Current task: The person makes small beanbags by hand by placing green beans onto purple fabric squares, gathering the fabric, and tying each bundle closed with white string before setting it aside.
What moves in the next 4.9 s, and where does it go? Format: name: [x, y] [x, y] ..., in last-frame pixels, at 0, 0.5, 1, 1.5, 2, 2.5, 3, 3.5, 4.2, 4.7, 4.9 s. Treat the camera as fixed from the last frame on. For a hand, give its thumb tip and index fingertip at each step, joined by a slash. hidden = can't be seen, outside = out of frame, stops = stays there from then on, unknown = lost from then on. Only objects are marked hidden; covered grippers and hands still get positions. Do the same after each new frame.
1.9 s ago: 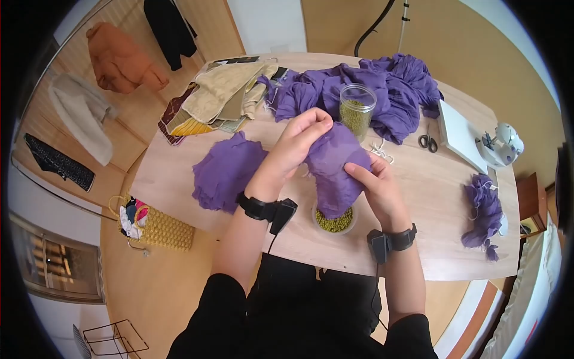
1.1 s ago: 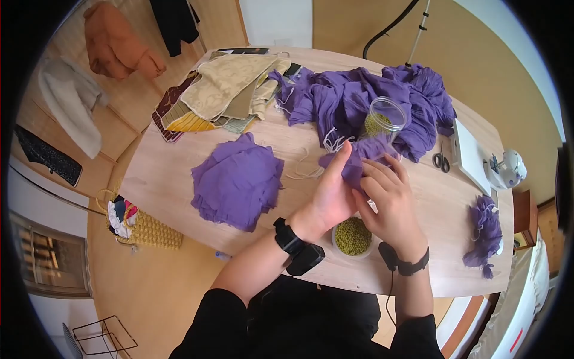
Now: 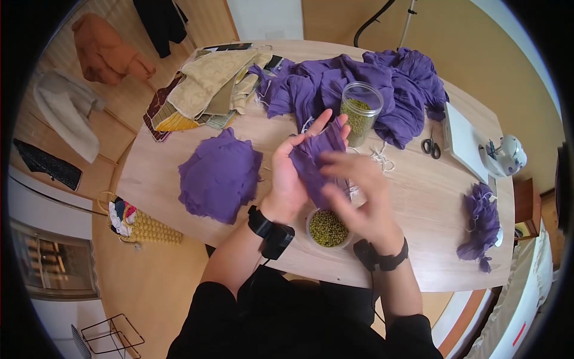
purple fabric square: [319, 160] [326, 172] [315, 174] [308, 152] [317, 151] [320, 154] [310, 153] [317, 155] [319, 156] stops
left hand: [305, 135]/[332, 113] [287, 123]/[334, 110] [315, 148]/[355, 140] [299, 137]/[331, 131] [303, 134]/[335, 123] [293, 131]/[323, 123] [295, 132]/[336, 123] [291, 129]/[330, 119] unknown
right hand: [326, 191]/[329, 174] [344, 173]/[349, 180] [325, 144]/[334, 155] [308, 123]/[321, 137] [349, 134]/[353, 141] [356, 150]/[362, 158] [329, 188]/[313, 167] [344, 220]/[336, 209] [330, 237]/[327, 229] [331, 227]/[327, 221] [338, 199]/[332, 190]

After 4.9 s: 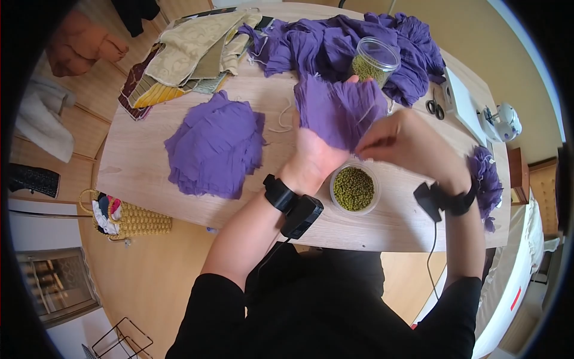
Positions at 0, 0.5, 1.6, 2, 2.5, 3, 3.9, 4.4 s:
purple fabric square: [342, 110] [333, 115] [342, 115] [340, 118] [344, 117] [340, 108] [352, 109] [374, 114]
left hand: [315, 86]/[356, 79] [321, 83]/[356, 81] [321, 89]/[344, 82] [324, 87]/[355, 85] [329, 87]/[350, 86] [322, 91]/[351, 91] [339, 100]/[370, 100] [402, 150]/[399, 123]
right hand: [368, 156]/[360, 147] [353, 107]/[346, 101] [359, 190]/[360, 189] [360, 119]/[355, 112] [386, 104]/[379, 94] [362, 139]/[352, 128] [358, 138]/[358, 127] [378, 120]/[380, 112]

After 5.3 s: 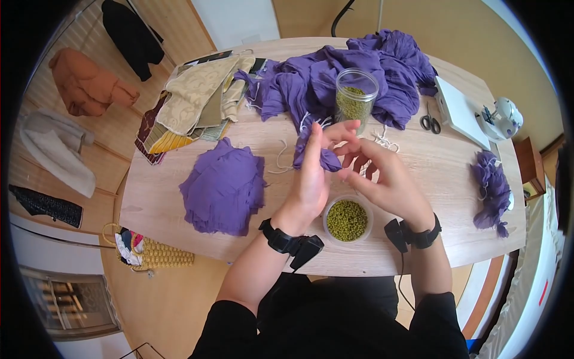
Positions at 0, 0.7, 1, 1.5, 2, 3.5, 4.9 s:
purple fabric square: [321, 156] [325, 154] [318, 150] [361, 125] [333, 136] [330, 136] [339, 133]
white string: hidden hidden hidden hidden hidden [387, 160] [366, 154]
left hand: [315, 123]/[352, 140] [340, 130]/[373, 141] [332, 127]/[368, 143] [341, 131]/[362, 128] [349, 138]/[369, 143] [332, 131]/[332, 150] [344, 135]/[352, 162]
right hand: [343, 175]/[346, 156] [345, 178]/[343, 173] [341, 171]/[343, 179] [367, 140]/[361, 161] [347, 161]/[347, 163] [406, 169]/[410, 165] [383, 162]/[381, 164]

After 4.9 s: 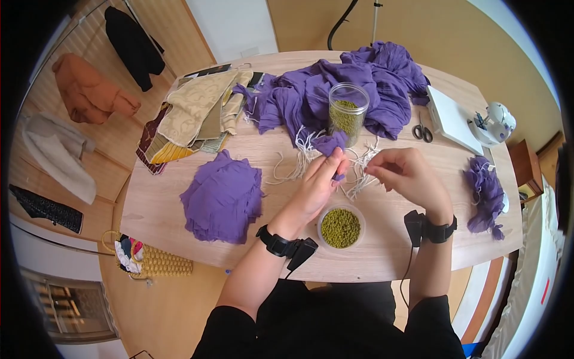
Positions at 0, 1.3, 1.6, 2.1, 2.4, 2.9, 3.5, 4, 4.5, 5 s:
purple fabric square: [331, 145] [352, 187] [351, 175] [342, 164] [324, 148] [324, 145] [314, 140] [333, 143] [340, 143] [338, 150]
white string: [357, 164] [352, 181] [361, 180] [343, 183] [336, 171] [344, 175] [345, 151] hidden hidden hidden
left hand: [336, 147]/[344, 172] [352, 203]/[351, 196] [357, 190]/[358, 183] [352, 186]/[351, 178] [340, 155]/[335, 149] [339, 161]/[340, 155] [320, 140]/[339, 151] [345, 152]/[359, 141] [346, 155]/[362, 146] [348, 156]/[359, 144]
right hand: [373, 172]/[372, 174] [361, 177]/[362, 176] [368, 181]/[366, 182] [357, 191]/[355, 180] [345, 186]/[347, 171] [349, 167]/[347, 171] [361, 157]/[353, 158] [344, 176]/[349, 168] [353, 165]/[343, 166] [349, 168]/[348, 168]

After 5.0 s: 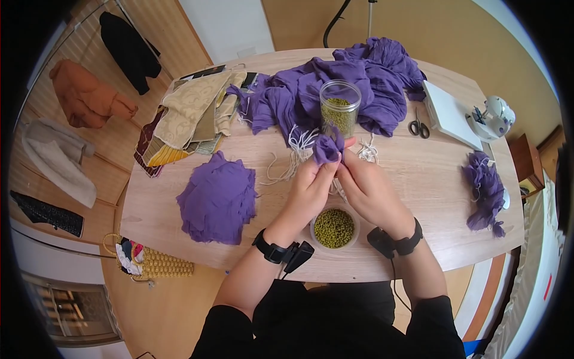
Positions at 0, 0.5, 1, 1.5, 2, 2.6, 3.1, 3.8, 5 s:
purple fabric square: [328, 149] [327, 143] [319, 140] [328, 140] [320, 139] [302, 129] [340, 146] [327, 141] [313, 178]
white string: hidden hidden hidden hidden hidden hidden [351, 161] [338, 163] [334, 192]
left hand: [338, 155]/[350, 142] [319, 148]/[342, 155] [318, 148]/[340, 153] [340, 157]/[355, 147] [325, 149]/[347, 145] [301, 138]/[314, 159] [337, 157]/[344, 179] [333, 161]/[340, 145] [332, 176]/[333, 194]
right hand: [339, 166]/[339, 166] [330, 171]/[323, 182] [330, 167]/[329, 179] [337, 169]/[342, 162] [330, 175]/[333, 159] [371, 188]/[387, 189] [363, 155]/[357, 164] [352, 172]/[352, 168] [348, 181]/[344, 187]

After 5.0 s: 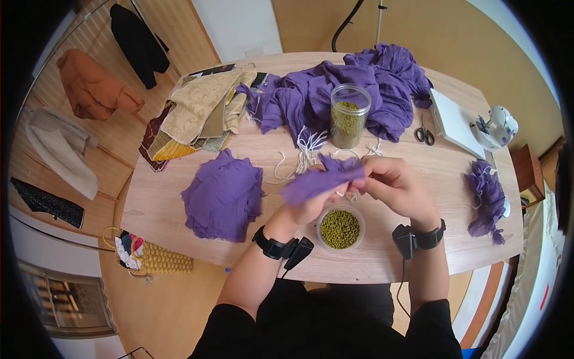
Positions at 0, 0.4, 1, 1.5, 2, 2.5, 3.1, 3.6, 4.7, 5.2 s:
purple fabric square: [323, 179] [308, 151] [314, 156] [318, 155] [353, 148] [342, 145] [332, 172] [328, 185] [338, 193] [344, 200]
white string: [343, 193] [338, 159] [346, 153] [348, 162] [343, 154] [344, 160] [338, 161] [344, 163] [358, 171] [356, 165]
left hand: [341, 177]/[342, 195] [322, 143]/[336, 153] [331, 143]/[343, 140] [335, 147]/[351, 143] [338, 153]/[346, 151] [344, 164]/[344, 161] [341, 171]/[342, 166] [335, 163]/[336, 159] [346, 180]/[348, 179] [343, 184]/[343, 178]
right hand: [357, 183]/[354, 188] [350, 170]/[348, 170] [349, 162]/[342, 152] [345, 169]/[349, 150] [357, 155]/[349, 148] [350, 158]/[345, 165] [357, 163]/[352, 172] [340, 171]/[340, 168] [356, 179]/[355, 178] [356, 176]/[355, 177]

